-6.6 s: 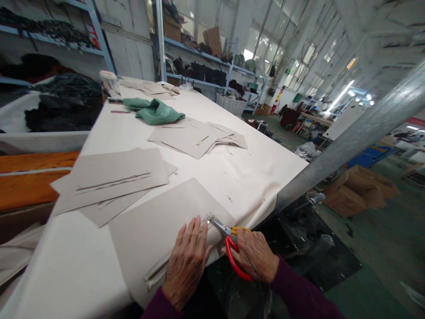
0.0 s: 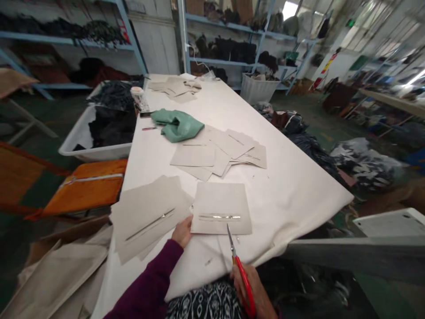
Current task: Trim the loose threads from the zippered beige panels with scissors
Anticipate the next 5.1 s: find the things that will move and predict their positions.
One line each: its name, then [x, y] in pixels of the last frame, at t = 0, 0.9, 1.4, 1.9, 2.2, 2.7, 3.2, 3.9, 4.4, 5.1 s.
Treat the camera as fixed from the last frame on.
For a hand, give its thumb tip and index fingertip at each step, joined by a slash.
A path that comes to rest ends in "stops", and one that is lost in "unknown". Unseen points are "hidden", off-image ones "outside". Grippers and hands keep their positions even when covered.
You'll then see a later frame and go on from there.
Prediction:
scissors with red and yellow handles: [236, 259] [230, 257] [235, 267] [229, 269] [224, 266] [219, 258] [220, 256] [220, 256] [215, 262] [255, 257]
beige zippered panel: hidden [228, 210] [224, 217] [224, 215] [222, 217] stops
right hand: [233, 263]/[234, 280] [235, 258]/[223, 277] [239, 269]/[228, 285] [231, 274]/[222, 290] [228, 268]/[219, 289] [223, 257]/[211, 278] [225, 256]/[216, 274] [225, 253]/[211, 279] [219, 261]/[213, 290] [251, 255]/[253, 268]

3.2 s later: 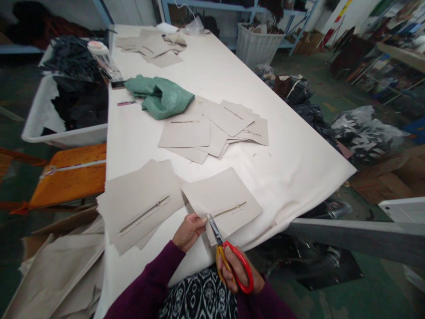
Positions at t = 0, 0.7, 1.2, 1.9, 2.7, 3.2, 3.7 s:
scissors with red and yellow handles: [222, 245] [222, 247] [218, 254] [259, 239] [253, 216] stops
beige zippered panel: [221, 204] [221, 205] [219, 203] [216, 205] stops
left hand: [209, 219]/[211, 214] [212, 225]/[213, 222] [208, 223]/[210, 220] [227, 207]/[229, 209] [234, 207]/[236, 208] stops
right hand: [228, 246]/[219, 264] [228, 244]/[215, 270] [222, 254]/[218, 281] [255, 239]/[256, 249] [249, 220]/[259, 220] stops

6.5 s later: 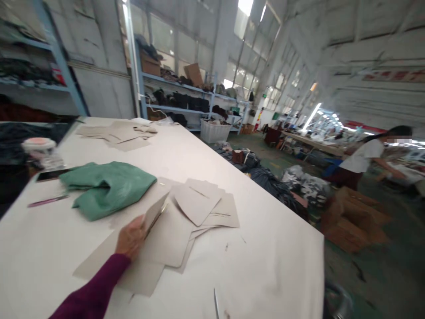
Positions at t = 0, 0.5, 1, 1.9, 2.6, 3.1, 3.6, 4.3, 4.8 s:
beige zippered panel: [153, 217] [162, 225] stops

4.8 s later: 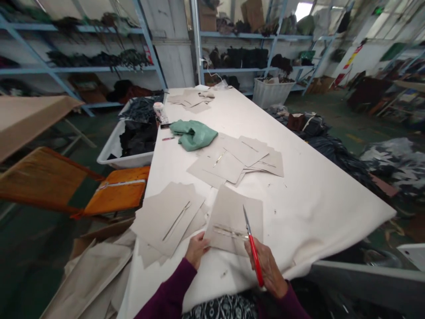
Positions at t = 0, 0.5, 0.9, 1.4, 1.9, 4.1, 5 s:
scissors with red and yellow handles: [251, 238] [255, 278] [251, 292] [247, 283] [247, 280] hidden hidden
beige zippered panel: [235, 222] [238, 226] [244, 233] [248, 235] [249, 237] [224, 162] [222, 154]
left hand: [213, 238]/[212, 234] [220, 229]/[220, 227] [231, 241]/[232, 236] [238, 246]/[239, 241] [240, 248]/[241, 245] [228, 175]/[229, 176] [237, 196]/[232, 194]
right hand: [248, 242]/[250, 255] [253, 288]/[255, 305] [256, 297]/[246, 315] [250, 288]/[238, 305] [251, 284]/[238, 304] unknown

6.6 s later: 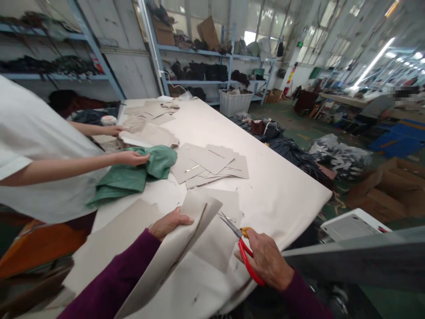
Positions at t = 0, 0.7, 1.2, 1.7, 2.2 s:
scissors with red and yellow handles: [241, 238] [222, 246] [217, 247] [221, 250] [222, 252]
beige zippered panel: [178, 248] [150, 284] [150, 299] [157, 293] [158, 296]
left hand: [194, 220]/[193, 212] [170, 251]/[180, 238] [169, 262]/[179, 250] [176, 261]/[184, 245] [176, 262]/[186, 250]
right hand: [239, 250]/[243, 241] [217, 261]/[230, 248] [212, 267]/[225, 250] [217, 268]/[229, 251] [217, 273]/[232, 252]

